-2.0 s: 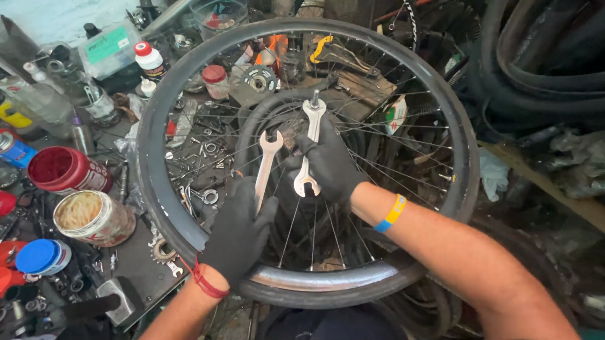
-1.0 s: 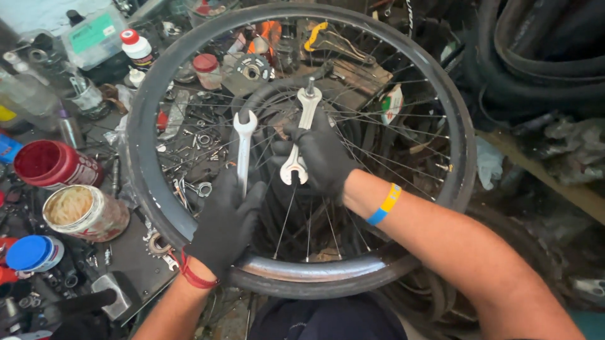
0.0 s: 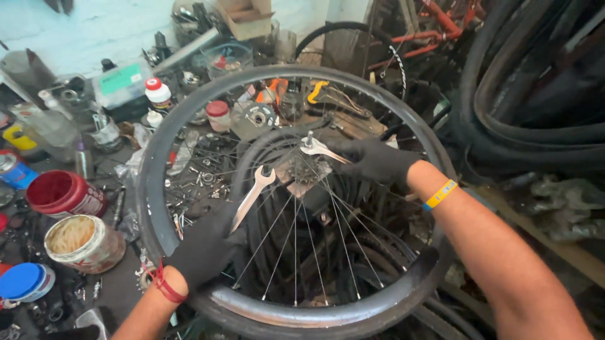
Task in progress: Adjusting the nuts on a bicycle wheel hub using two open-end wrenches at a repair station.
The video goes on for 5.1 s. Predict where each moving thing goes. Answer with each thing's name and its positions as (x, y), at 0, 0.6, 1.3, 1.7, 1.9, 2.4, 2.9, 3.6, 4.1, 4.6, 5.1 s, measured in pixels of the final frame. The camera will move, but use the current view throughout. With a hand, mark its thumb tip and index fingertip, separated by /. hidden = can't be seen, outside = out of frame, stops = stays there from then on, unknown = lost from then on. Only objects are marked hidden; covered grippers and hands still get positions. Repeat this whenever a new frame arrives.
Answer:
slim silver open-end wrench: (242, 212) (238, 211) (240, 213) (243, 211) (249, 177) (263, 153) (266, 143) (278, 158) (322, 134) (310, 131) (309, 128)
wide flat silver open-end wrench: (344, 160) (340, 135) (338, 133) (339, 136) (340, 137) (340, 137) (341, 137) (341, 140) stops
left hand: (242, 230)/(246, 210) (245, 233)/(240, 208) (245, 237)/(240, 209) (241, 235)/(239, 205) (247, 211)/(243, 189) (262, 163)/(253, 157) (270, 150)/(267, 140) (283, 170)/(271, 162) (335, 160)/(318, 149) (302, 141)/(295, 140) (319, 141)/(305, 137)
right hand: (339, 170)/(324, 145) (343, 147)/(334, 136) (340, 141)/(335, 133) (340, 145)/(338, 138) (344, 147)/(341, 137) (340, 148)/(338, 138) (339, 148)/(336, 137) (342, 152)/(339, 141) (338, 151)/(341, 144) (342, 154)/(345, 147) (341, 154)/(341, 143)

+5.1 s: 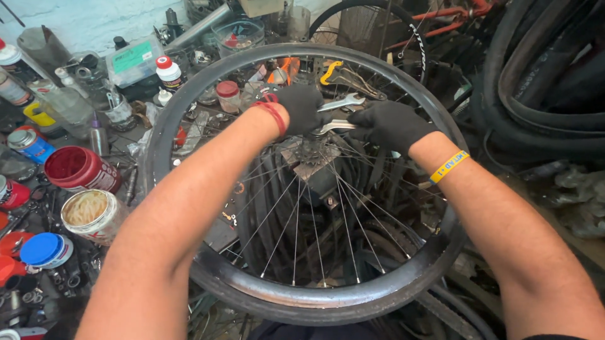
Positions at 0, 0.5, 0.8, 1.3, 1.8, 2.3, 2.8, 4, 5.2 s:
slim silver open-end wrench: (318, 108) (269, 169) (288, 207) (292, 212) (290, 214) (292, 212) (295, 214) (301, 180) (310, 171)
wide flat silver open-end wrench: (353, 125) (351, 125) (350, 126) (351, 125) (352, 126) (352, 127) (336, 161) (313, 164) (318, 165)
left hand: (327, 122)/(313, 118) (272, 184)/(260, 179) (302, 221)/(283, 206) (306, 230)/(282, 218) (306, 234)/(281, 222) (310, 231)/(282, 222) (312, 231)/(284, 223) (317, 192)/(310, 199) (322, 179)/(322, 194)
right hand: (350, 135)/(350, 124) (351, 135)/(349, 124) (351, 137)/(348, 121) (351, 136)/(350, 123) (349, 137)/(350, 125) (350, 138)/(345, 122) (321, 168)/(329, 155) (355, 200)/(358, 186) (326, 156)/(324, 166)

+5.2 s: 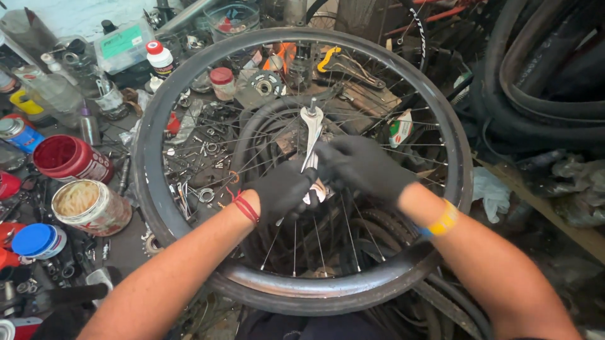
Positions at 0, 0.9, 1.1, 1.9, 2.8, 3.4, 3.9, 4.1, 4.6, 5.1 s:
slim silver open-end wrench: (306, 162) (352, 123) (375, 92) (359, 98) (353, 125) (362, 102) (348, 100) (352, 112) (360, 98) (350, 100)
wide flat silver open-end wrench: (314, 156) (315, 153) (321, 154) (325, 153) (332, 152) stops
left hand: (318, 171)/(318, 185) (336, 171)/(327, 178) (332, 168)/(331, 177) (342, 163)/(335, 179) (358, 164)/(352, 172) (368, 158)/(361, 160) (357, 161)/(353, 159) (355, 161)/(351, 159) (351, 161)/(349, 155) (361, 163)/(348, 156)
right hand: (322, 147)/(320, 157) (356, 102)/(360, 105) (386, 68)/(382, 73) (339, 111)/(331, 105) (323, 123)/(321, 115) (346, 113)/(335, 100) (329, 114)/(317, 105) (330, 122)/(319, 109) (344, 117)/(328, 99) (337, 116)/(321, 106)

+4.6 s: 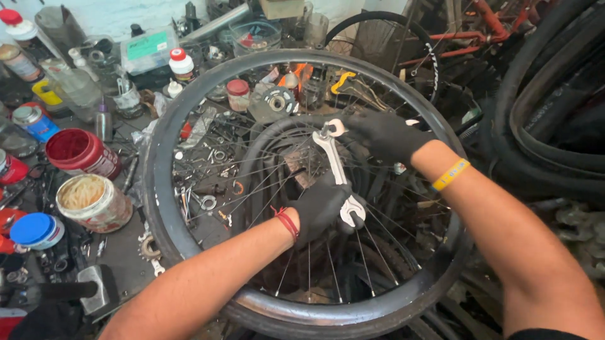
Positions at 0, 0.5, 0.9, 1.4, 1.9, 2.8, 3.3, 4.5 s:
slim silver open-end wrench: (372, 126) (363, 127) (354, 170) (361, 117) (365, 138) (370, 133) (362, 127) (358, 160)
left hand: (358, 187)/(356, 180) (368, 190)/(355, 182) (360, 192)/(361, 196) (361, 188)/(353, 192) (344, 187)/(341, 197) (352, 190)/(355, 198) (360, 190)/(359, 191) (351, 187)/(352, 188)
right hand: (354, 143)/(341, 123) (348, 141)/(333, 130) (336, 169)/(341, 160) (349, 135)/(340, 125) (353, 148)/(334, 134) (356, 143)/(345, 132) (338, 141)/(326, 130) (347, 166)/(339, 151)

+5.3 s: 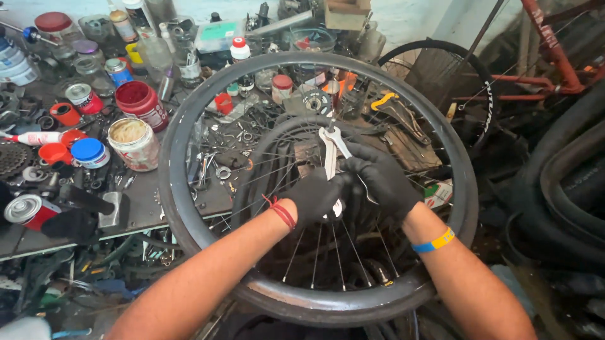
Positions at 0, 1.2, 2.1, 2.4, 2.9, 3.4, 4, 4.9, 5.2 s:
slim silver open-end wrench: (353, 164) (343, 164) (368, 137) (363, 140) (362, 152) (361, 154) (354, 158) (349, 156) (344, 156)
left hand: (354, 174)/(350, 189) (339, 166)/(357, 180) (350, 184)/(346, 193) (344, 177)/(345, 186) (346, 178)/(338, 189) (348, 187)/(344, 186) (345, 177)/(337, 177) (363, 158)/(343, 161) (359, 157)/(343, 168)
right hand: (340, 161)/(338, 146) (325, 164)/(327, 147) (367, 141)/(356, 127) (363, 144)/(353, 129) (356, 157)/(347, 149) (358, 155)/(350, 140) (341, 168)/(338, 145) (334, 166)/(327, 134) (323, 167)/(318, 139)

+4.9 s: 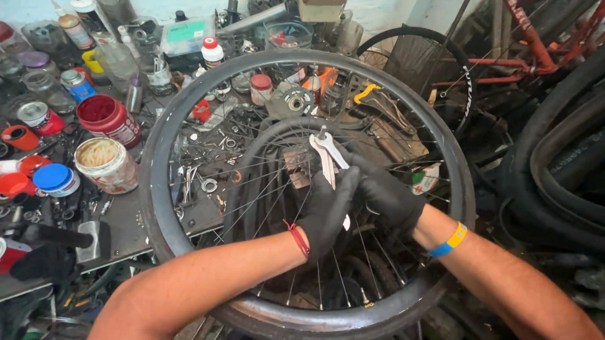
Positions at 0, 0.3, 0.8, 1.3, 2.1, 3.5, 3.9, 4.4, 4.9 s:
slim silver open-end wrench: (347, 168) (343, 170) (369, 172) (378, 164) (368, 185) (380, 184) (384, 186) (384, 189) (389, 182)
wide flat silver open-end wrench: (330, 177) (331, 178) (330, 182) (313, 195) (343, 211) (367, 216) (369, 219) (368, 221) (373, 215)
left hand: (361, 168)/(338, 169) (359, 169)/(339, 178) (342, 196)/(339, 199) (310, 224)/(318, 225) (345, 249)/(337, 228) outside/(314, 316) (298, 264)/(270, 246) outside/(321, 324) (294, 239)/(260, 193)
right hand: (333, 182)/(321, 146) (322, 184)/(313, 153) (359, 179)/(361, 176) (363, 178)/(366, 176) (352, 180)/(344, 201) (367, 182)/(366, 206) (370, 184)/(377, 213) (369, 184)/(379, 215) (379, 183)/(372, 191)

